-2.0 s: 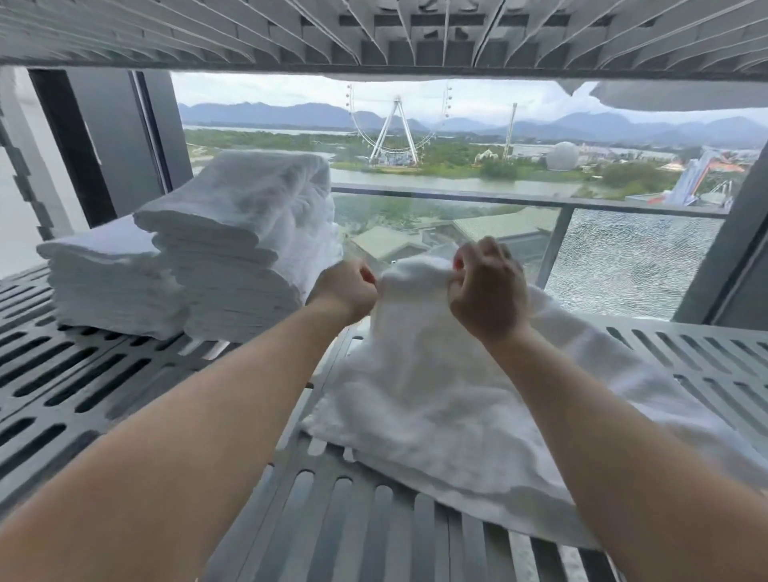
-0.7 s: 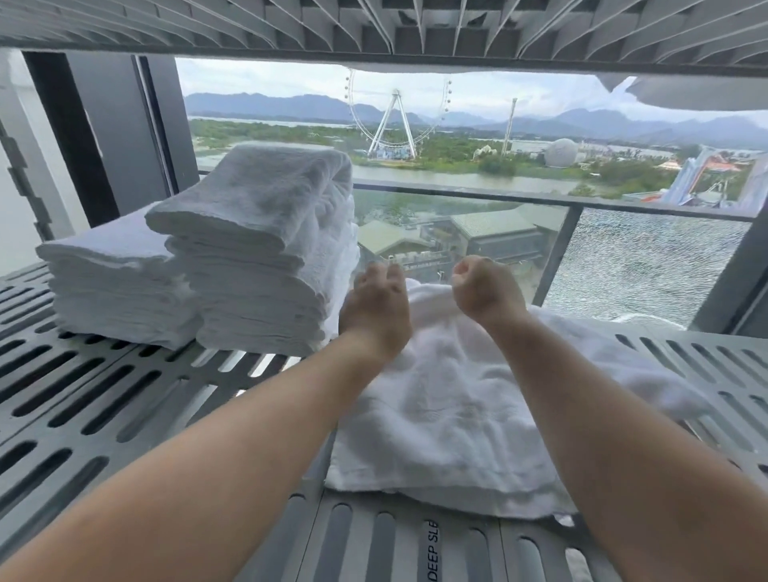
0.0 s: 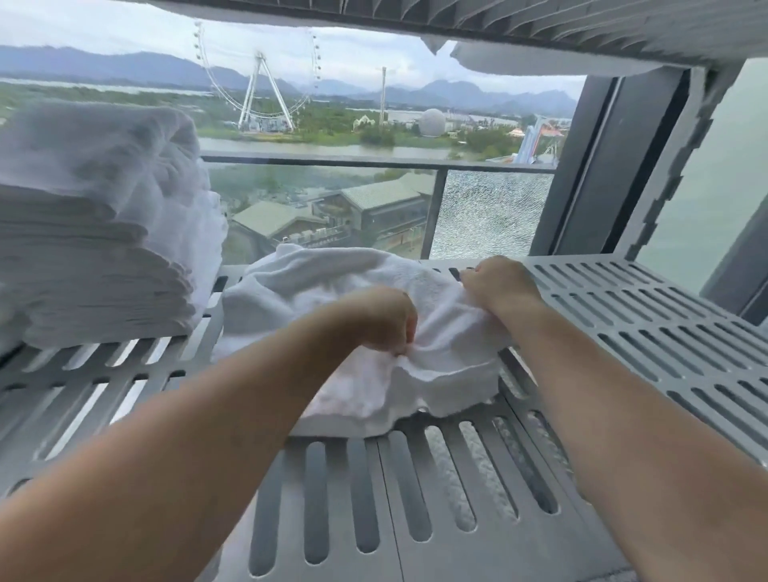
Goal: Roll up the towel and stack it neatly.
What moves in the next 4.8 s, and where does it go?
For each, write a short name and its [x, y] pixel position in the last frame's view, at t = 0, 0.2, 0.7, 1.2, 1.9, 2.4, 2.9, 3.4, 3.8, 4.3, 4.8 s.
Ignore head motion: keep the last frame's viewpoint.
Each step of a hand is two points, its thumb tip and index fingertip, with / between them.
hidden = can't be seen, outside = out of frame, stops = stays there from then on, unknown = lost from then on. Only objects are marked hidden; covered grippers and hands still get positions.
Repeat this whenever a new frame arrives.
white towel: [372, 358] [398, 342] [398, 332] [331, 315] [373, 307] [377, 280] [412, 358] [392, 347] [405, 367] [464, 418] [434, 417]
left hand: [397, 339]/[410, 343] [420, 299]/[415, 306] [465, 311]/[460, 311] [340, 254]/[331, 264] [392, 222]/[394, 243] [393, 213]/[405, 229] [491, 291]/[473, 305] [382, 316]/[367, 315] [390, 323]/[367, 332] [425, 354]/[375, 373] [349, 309]/[330, 298]
right hand: [469, 274]/[479, 285] [498, 300]/[497, 303] [475, 273]/[476, 285] [378, 271]/[377, 263] [397, 202]/[390, 208] [438, 192]/[431, 208] [466, 237]/[456, 238] [433, 265]/[451, 275] [457, 320]/[435, 315] [540, 313]/[547, 322] [470, 290]/[479, 279]

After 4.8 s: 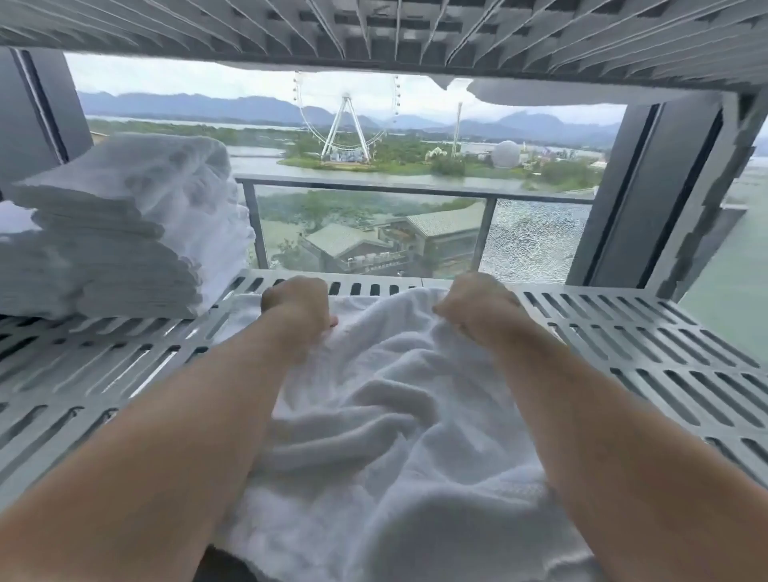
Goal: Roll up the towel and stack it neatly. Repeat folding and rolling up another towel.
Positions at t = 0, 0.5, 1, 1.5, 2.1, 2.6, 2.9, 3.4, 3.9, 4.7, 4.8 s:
white towel: [396, 426] [381, 362] [384, 371] [407, 366] [401, 365] [399, 365] [383, 369] [362, 386] [375, 416] [441, 443] [440, 441]
left hand: [330, 313]/[317, 302] [319, 263]/[320, 259] [384, 299]/[371, 292] [403, 310]/[396, 313] [501, 428]/[477, 396] [459, 403]/[439, 408] [439, 440]/[422, 435] [575, 497]/[547, 432] [558, 356]/[538, 363] [658, 543]/[665, 518] [679, 563]/[676, 533]
right hand: [446, 306]/[460, 298] [442, 254]/[449, 232] [435, 299]/[444, 290] [463, 316]/[459, 323] [544, 385]/[518, 369] [602, 419]/[609, 392] [608, 417]/[598, 406] [640, 470]/[615, 450] [647, 510]/[650, 507] [667, 536]/[647, 496] [666, 535]/[650, 494]

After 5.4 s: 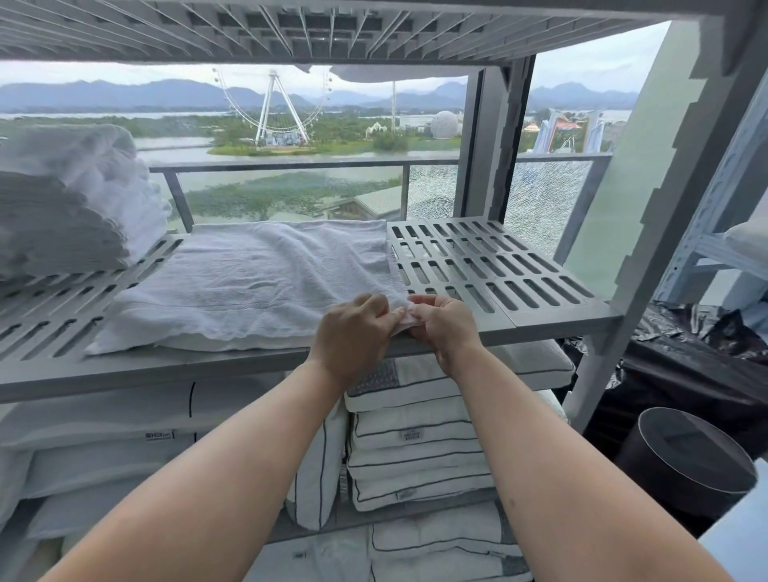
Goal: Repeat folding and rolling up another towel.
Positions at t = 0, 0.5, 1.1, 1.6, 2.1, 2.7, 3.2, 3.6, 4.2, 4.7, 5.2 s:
white towel: [270, 282] [272, 283] [278, 282] [236, 283] [232, 287] [251, 292] [220, 288] [200, 289] [200, 294] [215, 300] [199, 298]
left hand: [393, 325]/[398, 309] [395, 328]/[393, 323] [252, 337]/[249, 326] [217, 335]/[222, 333] [230, 351]/[218, 348] [90, 342]/[105, 328] [92, 316]/[98, 293] [90, 313]/[81, 329] [77, 342]/[66, 355] [16, 361]/[39, 346] [64, 372]/[56, 367]
right hand: [407, 309]/[406, 307] [419, 310]/[410, 300] [300, 328]/[295, 321] [272, 338]/[269, 327] [269, 349]/[275, 342] [169, 368]/[179, 348] [131, 340]/[153, 332] [129, 325]/[156, 351] [144, 312]/[152, 351] [116, 354]/[125, 356] [126, 362]/[136, 362]

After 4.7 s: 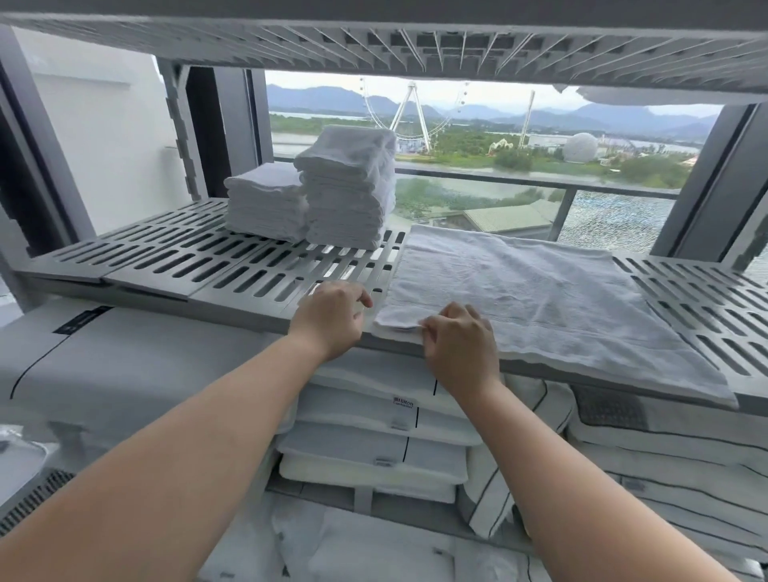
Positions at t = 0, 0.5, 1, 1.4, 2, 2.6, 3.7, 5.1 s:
white towel: [522, 300] [517, 296] [504, 293] [491, 292] [498, 291] [537, 302] [502, 294] [534, 304]
left hand: [359, 313]/[368, 304] [389, 331]/[385, 325] [385, 336]/[372, 326] [396, 310]/[369, 322] [500, 360]/[493, 336] [485, 370]/[486, 352] [493, 340]/[492, 338] [608, 404]/[613, 369]
right hand: [426, 326]/[424, 329] [434, 335]/[436, 337] [433, 340]/[425, 323] [437, 342]/[438, 338] [534, 362]/[526, 347] [533, 379]/[538, 371] [544, 365]/[541, 349] [667, 411]/[665, 388]

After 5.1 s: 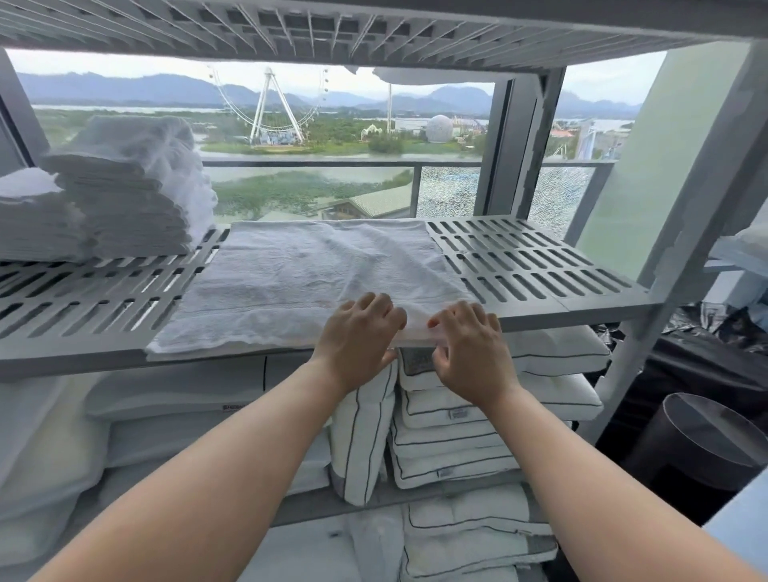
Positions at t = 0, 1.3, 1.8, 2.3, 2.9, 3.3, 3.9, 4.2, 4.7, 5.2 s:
white towel: [322, 280] [350, 285] [352, 287] [348, 284] [318, 275] [296, 256] [310, 261] [326, 265] [333, 270] [336, 267]
left hand: [398, 356]/[396, 324] [475, 318]/[468, 322] [470, 333]/[478, 324] [413, 340]/[420, 326] [410, 292]/[405, 290] [371, 269]/[376, 257] [367, 273]/[369, 273] [384, 294]/[384, 288] [385, 302]/[377, 295] [360, 306]/[349, 307]
right hand: [443, 348]/[438, 329] [482, 319]/[484, 316] [491, 316]/[484, 322] [467, 309]/[479, 293] [454, 263]/[429, 245] [421, 259]/[404, 246] [443, 257]/[429, 255] [457, 272]/[453, 263] [467, 284]/[447, 279] [453, 273]/[468, 258]

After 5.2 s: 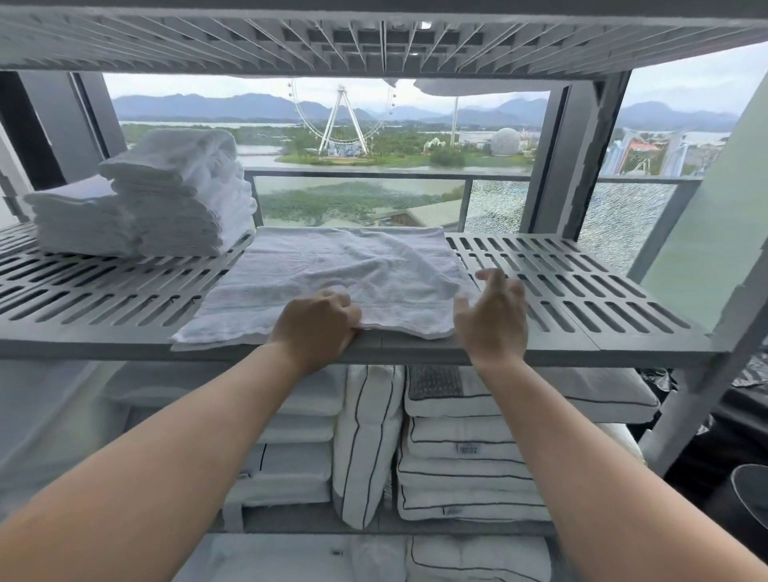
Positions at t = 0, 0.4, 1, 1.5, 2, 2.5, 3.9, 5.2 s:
white towel: [336, 280] [345, 279] [343, 276] [351, 251] [355, 236] [350, 243] [348, 241] [336, 262]
left hand: [357, 321]/[348, 321] [329, 319]/[325, 325] [277, 324]/[282, 335] [304, 274]/[315, 279] [305, 247]/[321, 256] [291, 259]/[300, 264] [291, 259]/[302, 255] [237, 295]/[257, 296]
right hand: [462, 294]/[481, 279] [391, 332]/[389, 322] [424, 314]/[412, 311] [418, 272]/[411, 273] [420, 252]/[417, 257] [432, 265]/[419, 263] [415, 260]/[406, 254] [436, 301]/[425, 297]

